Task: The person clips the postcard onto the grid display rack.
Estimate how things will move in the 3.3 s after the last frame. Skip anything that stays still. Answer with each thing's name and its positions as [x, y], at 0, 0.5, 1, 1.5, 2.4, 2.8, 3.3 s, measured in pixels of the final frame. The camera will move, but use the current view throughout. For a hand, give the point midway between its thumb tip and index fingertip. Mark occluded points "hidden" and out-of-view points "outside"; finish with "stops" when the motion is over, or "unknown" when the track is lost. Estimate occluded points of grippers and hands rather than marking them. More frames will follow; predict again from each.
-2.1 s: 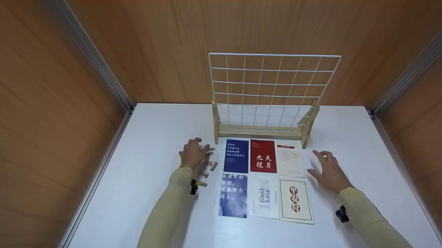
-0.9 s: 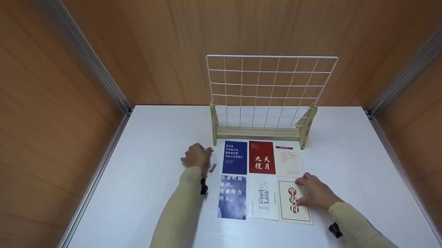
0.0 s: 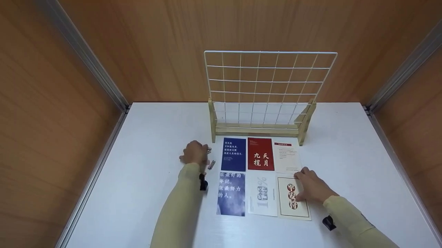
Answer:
cream postcard with red characters: [293, 197] [293, 197] [293, 196] [295, 196] [298, 170] [299, 149] [300, 129]
right hand: [291, 189] [292, 186] [295, 182] [298, 179] [304, 156] [306, 137] [309, 119]

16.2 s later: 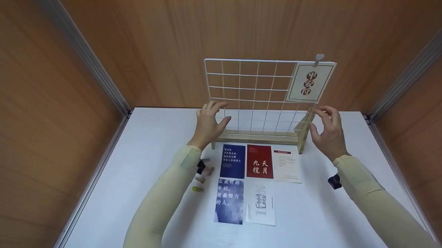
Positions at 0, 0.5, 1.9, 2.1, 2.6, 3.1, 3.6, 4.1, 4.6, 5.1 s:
left hand: [227, 111] [216, 121] [203, 136] [202, 138] [199, 140] [196, 143] [196, 153] [198, 159] [202, 162] [202, 165]
right hand: [309, 118] [299, 126] [263, 163] [260, 169] [260, 181] [260, 187] stops

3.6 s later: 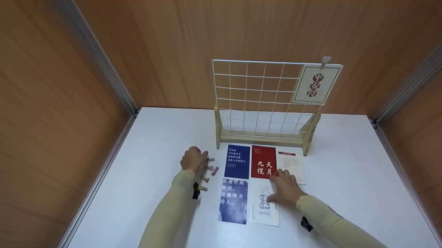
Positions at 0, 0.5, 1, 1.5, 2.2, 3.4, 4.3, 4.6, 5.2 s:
white Good Luck postcard: [264, 203] [264, 203] [264, 203] [264, 203] [264, 203] [265, 202] [265, 201] [265, 200] [267, 187]
left hand: [201, 153] [204, 159] [207, 162] [207, 165] [208, 163] [205, 155] stops
right hand: [264, 189] [264, 191] [263, 191] [264, 189] [265, 187] [266, 185] [267, 184] [267, 183] [270, 172]

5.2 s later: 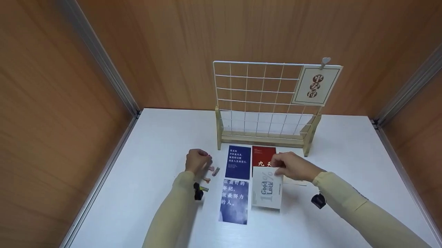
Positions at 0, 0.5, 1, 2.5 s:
white Good Luck postcard: [267, 187] [268, 171] [269, 157] [272, 118]
right hand: [270, 172] [274, 157] [275, 144] [280, 106]

